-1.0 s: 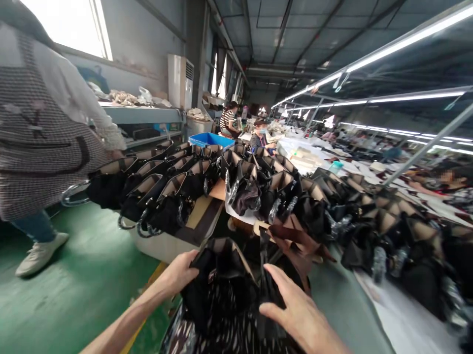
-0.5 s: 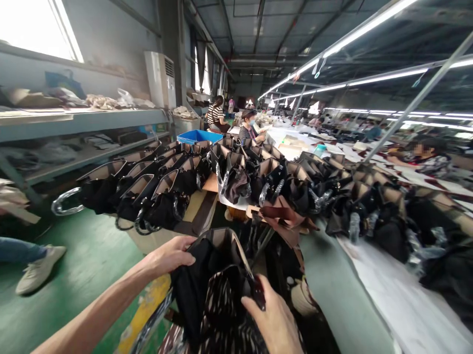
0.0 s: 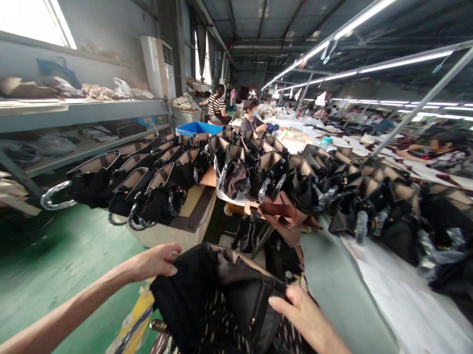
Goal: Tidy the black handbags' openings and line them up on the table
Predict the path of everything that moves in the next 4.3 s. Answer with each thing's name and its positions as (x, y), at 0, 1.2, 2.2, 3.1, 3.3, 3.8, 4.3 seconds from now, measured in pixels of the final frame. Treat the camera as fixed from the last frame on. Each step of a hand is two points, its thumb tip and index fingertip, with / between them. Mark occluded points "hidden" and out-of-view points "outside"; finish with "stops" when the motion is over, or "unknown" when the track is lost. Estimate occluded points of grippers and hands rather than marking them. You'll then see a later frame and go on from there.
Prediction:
black handbag with plastic-wrapped handles: (222, 290) (235, 287) (237, 294) (256, 308) (260, 312) (257, 305) (252, 302)
left hand: (173, 274)/(186, 258) (235, 260)/(234, 267) (237, 268)/(236, 274) (256, 276)/(252, 277) (260, 277)/(256, 279) (261, 272)/(254, 277) (261, 271)/(253, 275)
right hand: (269, 295)/(274, 307) (271, 299)/(268, 299) (271, 286)/(272, 303) (296, 292)/(306, 314) (298, 295)/(304, 314) (296, 291)/(304, 313) (302, 305)/(291, 292)

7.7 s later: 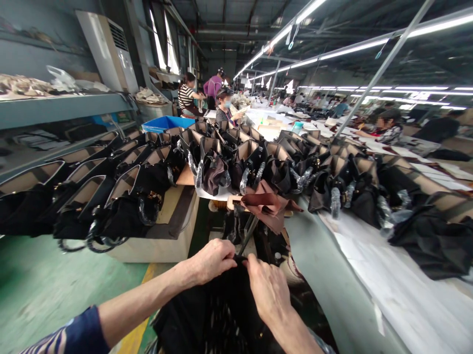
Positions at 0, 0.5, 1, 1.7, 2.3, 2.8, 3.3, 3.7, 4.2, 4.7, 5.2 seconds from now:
black handbag with plastic-wrapped handles: (225, 297) (221, 288) (226, 299) (236, 307) (239, 310) (241, 311) (245, 314) (246, 316) (253, 298) (245, 296) (220, 298)
left hand: (235, 264)/(229, 264) (201, 271)/(217, 262) (216, 272)/(224, 271) (230, 275)/(232, 281) (233, 278)/(234, 284) (235, 280)/(241, 285) (239, 281)/(243, 286) (241, 285)/(246, 287) (225, 313)/(242, 267) (214, 297)/(223, 277) (197, 267)/(201, 273)
right hand: (251, 262)/(250, 265) (251, 265)/(255, 272) (262, 270)/(269, 282) (271, 275)/(256, 259) (263, 274)/(260, 278) (263, 272)/(263, 278) (254, 277)/(259, 280) (255, 275)/(262, 285) (267, 265)/(274, 277) (264, 259)/(274, 272) (229, 264)/(241, 266)

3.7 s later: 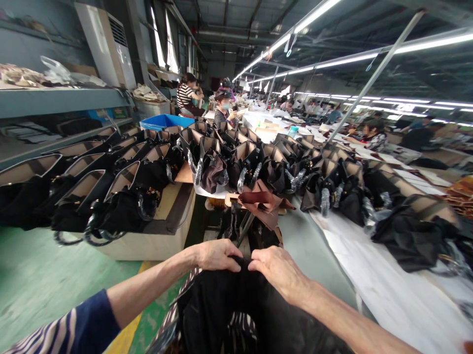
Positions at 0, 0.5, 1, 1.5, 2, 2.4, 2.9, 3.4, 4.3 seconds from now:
black handbag with plastic-wrapped handles: (242, 300) (248, 283) (242, 282) (218, 285) (213, 285) (213, 288) stops
left hand: (238, 272)/(242, 275) (223, 295)/(239, 257) (214, 282)/(221, 266) (197, 256)/(200, 263) (206, 253)/(205, 260) (208, 252)/(201, 262) (207, 253)/(198, 262) (207, 255)/(195, 263) (208, 257)/(200, 264)
right hand: (251, 264)/(257, 273) (262, 256)/(268, 266) (260, 249)/(268, 261) (227, 255)/(238, 256) (225, 256)/(235, 250) (222, 253)/(226, 257) (224, 256)/(224, 259) (220, 251)/(229, 250) (216, 251)/(222, 257)

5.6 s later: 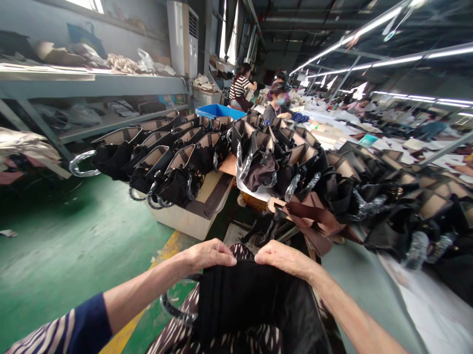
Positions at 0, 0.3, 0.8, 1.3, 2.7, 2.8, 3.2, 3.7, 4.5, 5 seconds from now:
black handbag with plastic-wrapped handles: (251, 300) (250, 300) (248, 300) (249, 305) (242, 311) (242, 311) (246, 313) (248, 315) (248, 292) (239, 292)
left hand: (237, 264)/(229, 273) (235, 266)/(221, 270) (234, 263)/(222, 268) (235, 269)/(223, 272) (222, 270)/(216, 279) (223, 271)/(218, 280) (214, 296)/(222, 276) (226, 271)/(223, 280) (220, 265)/(209, 274) (258, 267)/(250, 265)
right hand: (256, 262)/(274, 266) (250, 257)/(264, 263) (250, 257)/(259, 265) (244, 265)/(258, 267) (232, 272)/(244, 273) (233, 273)/(245, 273) (236, 271)/(247, 274) (233, 272)/(248, 276) (280, 265)/(280, 264) (273, 266)/(273, 272)

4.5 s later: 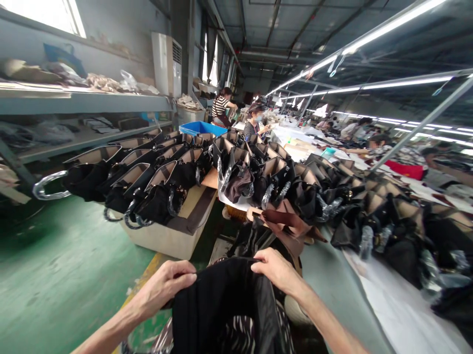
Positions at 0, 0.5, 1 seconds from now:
left hand: (197, 275)/(187, 287) (235, 273)/(228, 272) (234, 261)/(225, 271)
right hand: (256, 269)/(256, 269) (248, 270)/(249, 276) (260, 283)/(257, 273)

